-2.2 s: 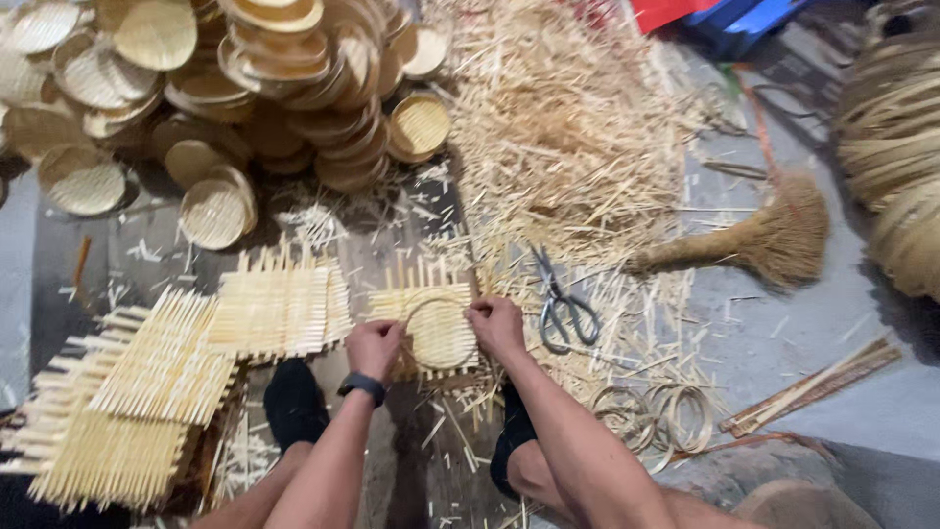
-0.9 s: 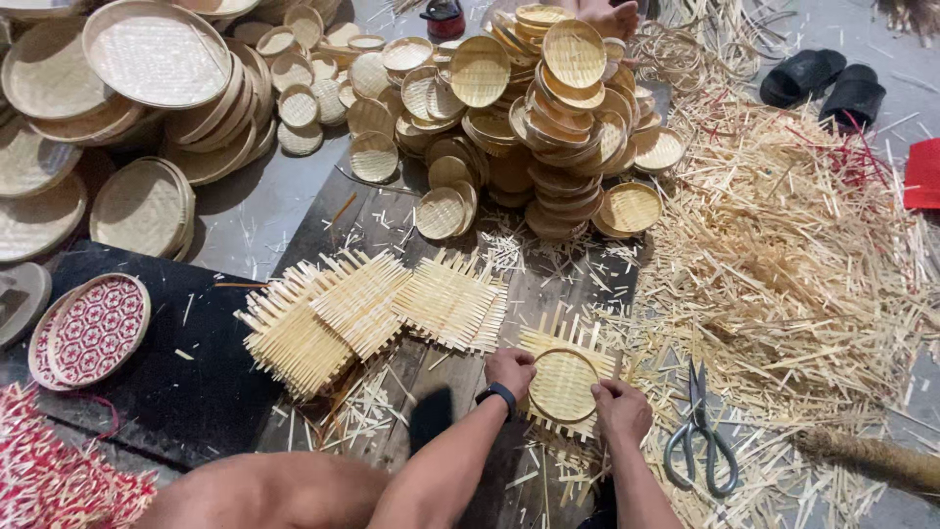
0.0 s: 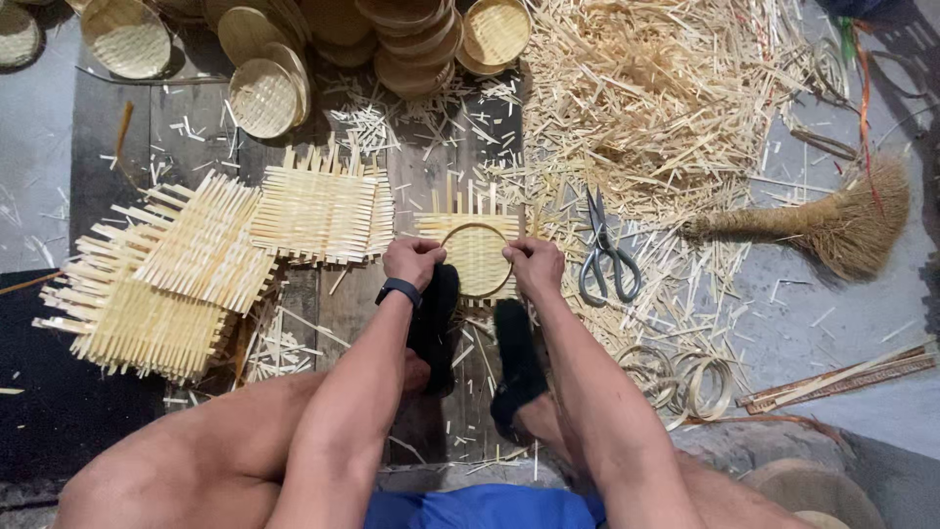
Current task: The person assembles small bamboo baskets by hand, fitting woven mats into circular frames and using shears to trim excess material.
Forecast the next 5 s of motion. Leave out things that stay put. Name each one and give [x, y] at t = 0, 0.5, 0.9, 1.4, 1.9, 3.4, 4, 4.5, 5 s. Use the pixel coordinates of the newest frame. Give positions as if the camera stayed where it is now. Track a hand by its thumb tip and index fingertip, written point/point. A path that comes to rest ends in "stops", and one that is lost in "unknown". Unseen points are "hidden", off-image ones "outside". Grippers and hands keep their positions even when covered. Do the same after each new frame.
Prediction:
large metal shears: [604, 250] [604, 250] [604, 250] [604, 250] [604, 250] [593, 256] [576, 267] [538, 273] [535, 262]
woven bamboo mat: [470, 250] [470, 250] [477, 237] [482, 252] [476, 257] [467, 247] [470, 223] [478, 229] [480, 231]
thin bamboo ring: [476, 260] [472, 259] [478, 245] [480, 251] [475, 258] [468, 257] [470, 230] [479, 238] [482, 240]
round wooden mold with block handle: hidden hidden hidden hidden hidden [474, 252] [470, 227] [479, 237] [482, 240]
left hand: [441, 253]/[435, 246] [439, 257]/[431, 249] [471, 216]/[465, 208] [480, 214]/[476, 216] [480, 217]/[470, 229] [462, 277]/[486, 263] [483, 242]/[480, 211] [487, 265]/[487, 224] [498, 259]/[491, 227]
right hand: [505, 250]/[512, 245] [505, 248]/[512, 244] [488, 258]/[489, 287] [471, 282]/[466, 300] [501, 236]/[504, 247] [627, 286]/[631, 285] [574, 291]/[590, 280] [551, 283]/[570, 260] [556, 265]/[571, 251]

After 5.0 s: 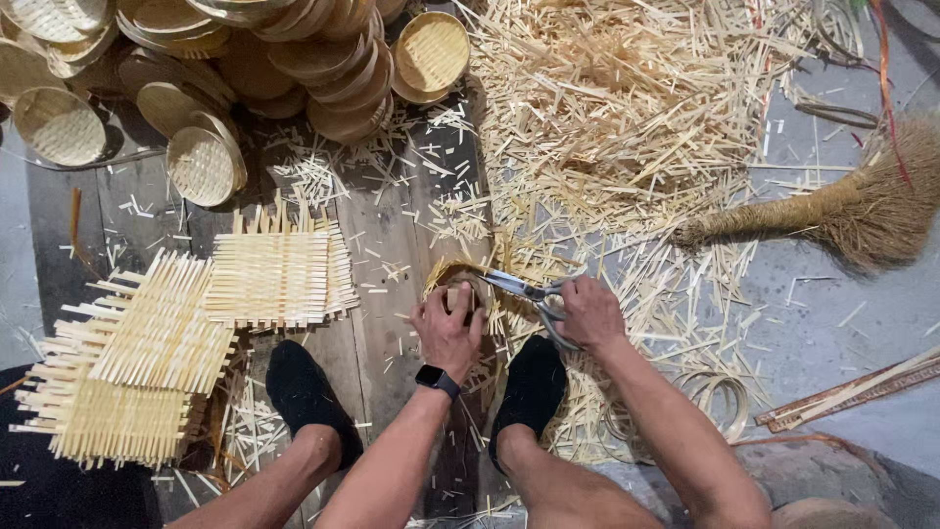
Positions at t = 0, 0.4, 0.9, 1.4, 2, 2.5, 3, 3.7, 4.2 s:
large metal shears: [535, 294] [535, 291] [543, 291] [532, 285] [514, 286] [512, 288] [511, 284] [532, 289] [536, 287]
left hand: [478, 315]/[465, 283] [469, 315]/[457, 280] [475, 310]/[465, 276] [466, 306]/[445, 274] [451, 317]/[461, 283] [466, 314]/[472, 285] [456, 317]/[460, 279] [470, 321]/[477, 283] [463, 325]/[486, 301]
right hand: [547, 307]/[563, 289] [554, 300]/[567, 288] [555, 299]/[571, 287] [544, 298]/[565, 284] [534, 300]/[550, 283] [535, 303]/[553, 285] [537, 300]/[548, 283] [552, 299]/[567, 287] [559, 291]/[573, 291]

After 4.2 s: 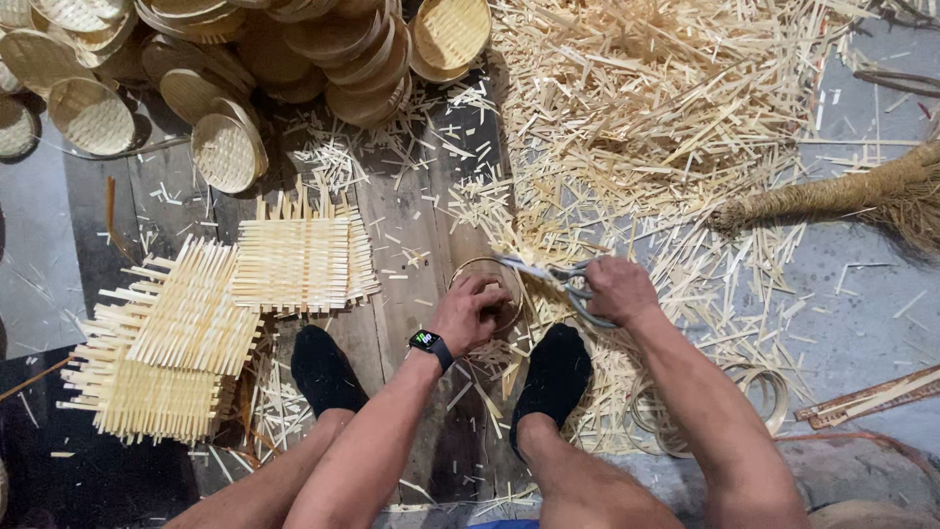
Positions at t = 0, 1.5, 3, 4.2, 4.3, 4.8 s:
large metal shears: [561, 281] [622, 256] stops
woven bamboo mat: [488, 292] [501, 313] [492, 302] [476, 319] [461, 332] hidden
thin bamboo ring: [488, 294] [501, 313] [492, 302] [476, 319] [461, 332] hidden
round wooden mold with block handle: [489, 294] [501, 313] [492, 299] [511, 320] [511, 322] [502, 328]
left hand: [484, 319]/[507, 295] [477, 299]/[468, 289] [474, 315]/[481, 317] [458, 286]/[465, 288] [448, 293]/[450, 289] outside/[261, 10]
right hand: [585, 285]/[600, 285] [530, 297]/[531, 297] [521, 310]/[524, 314] [509, 322]/[511, 322] [525, 323]/[523, 331] [511, 331]/[520, 338]

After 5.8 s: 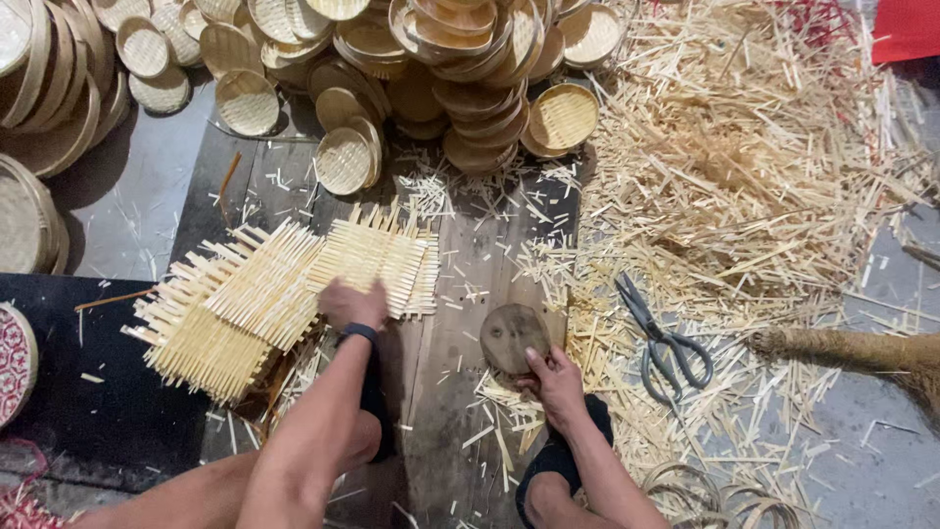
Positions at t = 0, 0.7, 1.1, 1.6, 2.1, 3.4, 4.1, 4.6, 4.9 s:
round wooden mold with block handle: [514, 339] [523, 343] hidden hidden hidden [521, 313] hidden hidden hidden
woven bamboo mat: [367, 263] [469, 275] [507, 310] [509, 303] [463, 273] [403, 246] stops
woven bamboo mat: hidden [392, 256] [392, 256] [392, 256] [392, 256] [507, 359] [515, 329] [520, 325] [523, 322]
left hand: [379, 288]/[344, 284] [442, 314]/[441, 313] [474, 349]/[471, 337] [462, 326]/[458, 319] [398, 291]/[400, 290] [443, 312]/[404, 296] [478, 327]/[472, 319] [485, 324]/[478, 317] [487, 319]/[473, 303]
right hand: [529, 352]/[527, 345] [569, 330]/[559, 327] [551, 339]/[554, 337] [550, 340]/[551, 339] [552, 330]/[550, 327] [548, 348]/[552, 329] [544, 342]/[549, 339] [555, 339]/[562, 333] [701, 412]/[710, 408]

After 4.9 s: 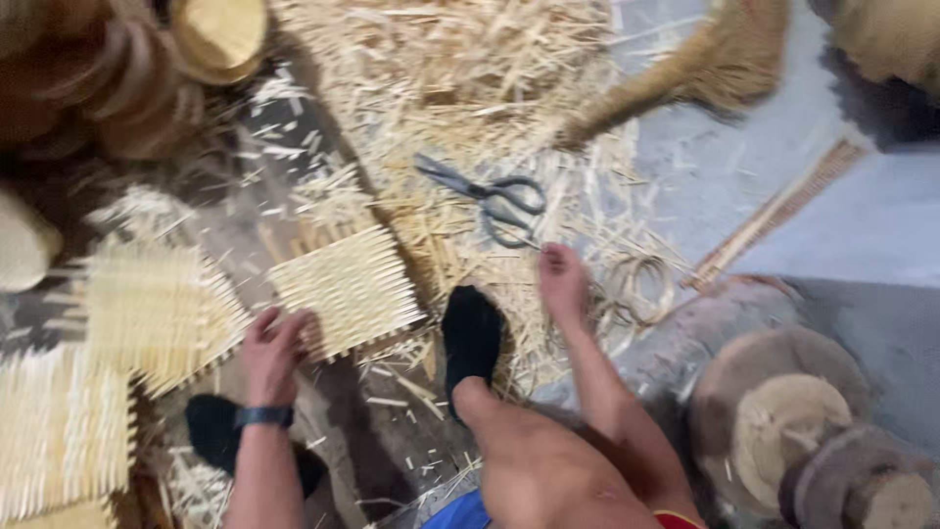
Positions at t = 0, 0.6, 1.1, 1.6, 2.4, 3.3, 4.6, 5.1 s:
thin bamboo ring: hidden hidden [434, 436] [378, 460] [313, 346] [341, 298] [351, 288] [344, 283]
left hand: [300, 318]/[281, 309] [301, 304]/[285, 292] [297, 334]/[351, 375] [208, 360]/[279, 421] [228, 307]/[248, 323] [294, 302]/[292, 298] [310, 295]/[301, 289] [302, 289]/[296, 285]
right hand: [537, 259]/[543, 249] [624, 259]/[625, 248] [367, 357]/[360, 346] [288, 434]/[303, 400] [344, 259]/[342, 306] [376, 272]/[383, 268] [379, 270]/[383, 258] [380, 267]/[385, 255]

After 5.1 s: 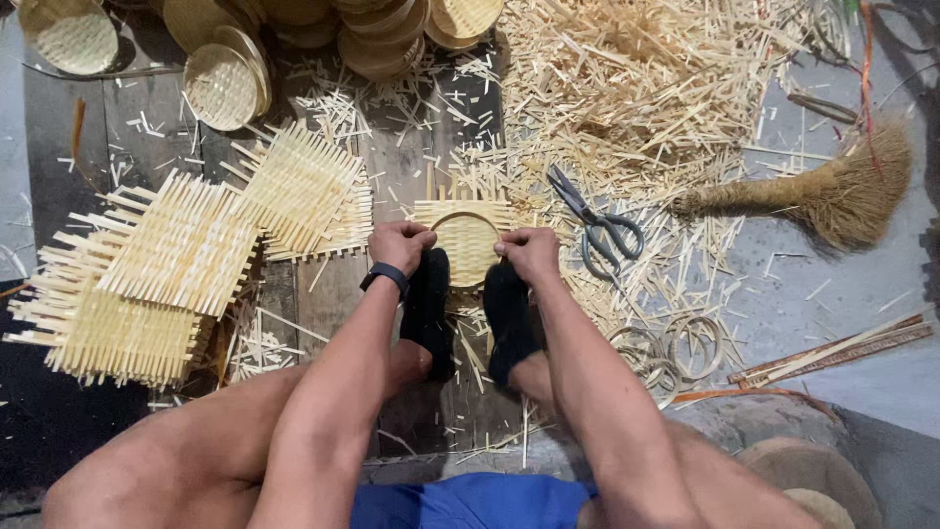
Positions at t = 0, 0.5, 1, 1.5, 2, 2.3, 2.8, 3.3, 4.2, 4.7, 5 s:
large metal shears: [595, 223] [595, 223] [595, 223] [595, 223] [595, 223] [587, 229] [583, 254] [535, 279] [534, 251] [531, 249] [544, 258]
round wooden mold with block handle: hidden hidden hidden hidden [473, 251] [471, 255] [486, 230] [483, 236] [491, 244] stops
woven bamboo mat: [463, 240] [476, 240] [479, 246] [470, 253] [474, 240] [477, 253] [491, 218] [488, 222] [495, 234] stops
thin bamboo ring: [464, 248] [470, 247] [473, 250] [467, 256] [472, 248] [471, 255] [486, 229] [483, 234] [490, 242] stops
left hand: [430, 237]/[425, 233] [455, 219]/[454, 213] [476, 209]/[471, 212] [470, 212]/[460, 221] [461, 237]/[464, 220] [471, 297]/[485, 285] [488, 252]/[485, 215] [498, 248]/[480, 217] [488, 265]/[498, 228] [503, 261]/[485, 231] [493, 268]/[493, 232]
right hand: [499, 248]/[506, 239] [486, 262]/[481, 283] [467, 275]/[465, 291] [492, 233]/[497, 238] [681, 210]/[689, 210] [617, 261]/[626, 247] [592, 286]/[603, 271] [541, 291]/[563, 270] [555, 257]/[574, 240] [555, 258]/[571, 238] [571, 257]/[584, 247]

